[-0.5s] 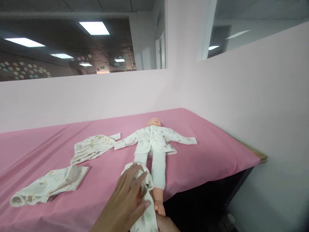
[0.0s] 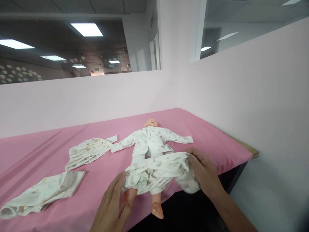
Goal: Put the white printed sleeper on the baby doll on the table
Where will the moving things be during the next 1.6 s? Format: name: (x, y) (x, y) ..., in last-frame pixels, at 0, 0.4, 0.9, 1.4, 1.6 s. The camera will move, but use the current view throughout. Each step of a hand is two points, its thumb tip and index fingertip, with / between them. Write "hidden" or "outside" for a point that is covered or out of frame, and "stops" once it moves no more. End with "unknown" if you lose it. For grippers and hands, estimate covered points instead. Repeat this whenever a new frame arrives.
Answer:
white printed sleeper pants: (162, 172) (165, 180) (164, 179) (157, 174) (157, 174)
left hand: (125, 197)/(123, 174) (142, 181)/(142, 158) (156, 169)/(157, 172) (161, 167)/(156, 167) (156, 155)/(152, 155)
right hand: (186, 156)/(181, 158) (183, 174)/(180, 165) (169, 176)/(168, 176) (173, 164)/(170, 155) (173, 166)/(171, 159)

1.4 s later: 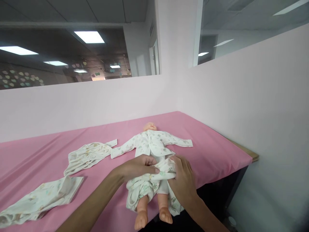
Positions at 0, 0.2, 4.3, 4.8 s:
white printed sleeper pants: (157, 179) (157, 179) (166, 181) (163, 194)
left hand: (161, 171)/(156, 171) (156, 159)/(152, 160) unknown
right hand: (173, 168)/(170, 159) (173, 171)/(171, 163) (191, 162)/(185, 158) (179, 179)/(164, 185)

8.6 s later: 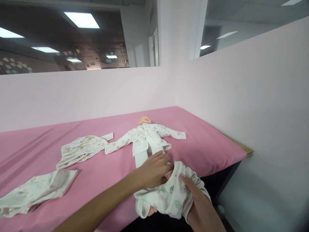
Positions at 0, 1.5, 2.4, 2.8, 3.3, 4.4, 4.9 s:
white printed sleeper pants: (171, 193) (175, 183) (174, 182) (171, 178) (168, 174) (154, 186) (154, 177)
left hand: (165, 172)/(169, 172) (168, 184)/(175, 181) (170, 179)/(177, 175) (168, 182)/(175, 175) (166, 181)/(171, 165) (134, 168)/(132, 174) (135, 155)/(136, 155)
right hand: (183, 167)/(177, 167) (169, 188)/(170, 180) (171, 194)/(168, 185) (181, 182)/(178, 181) (189, 175)/(182, 174) (148, 170)/(148, 169) (159, 145)/(162, 151)

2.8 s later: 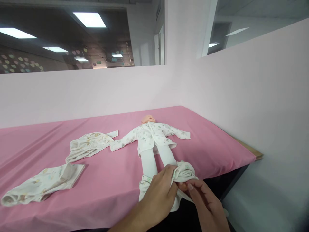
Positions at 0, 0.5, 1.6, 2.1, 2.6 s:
white printed sleeper pants: (177, 178) (173, 174) (160, 184) (159, 175) (159, 168)
left hand: (174, 181)/(181, 175) (172, 180)/(177, 164) (140, 165)/(137, 171) (141, 153)/(141, 153) (141, 144)/(141, 145)
right hand: (187, 182)/(184, 181) (195, 176)/(188, 174) (154, 169)/(153, 167) (165, 144)/(168, 150) (166, 137)/(165, 139)

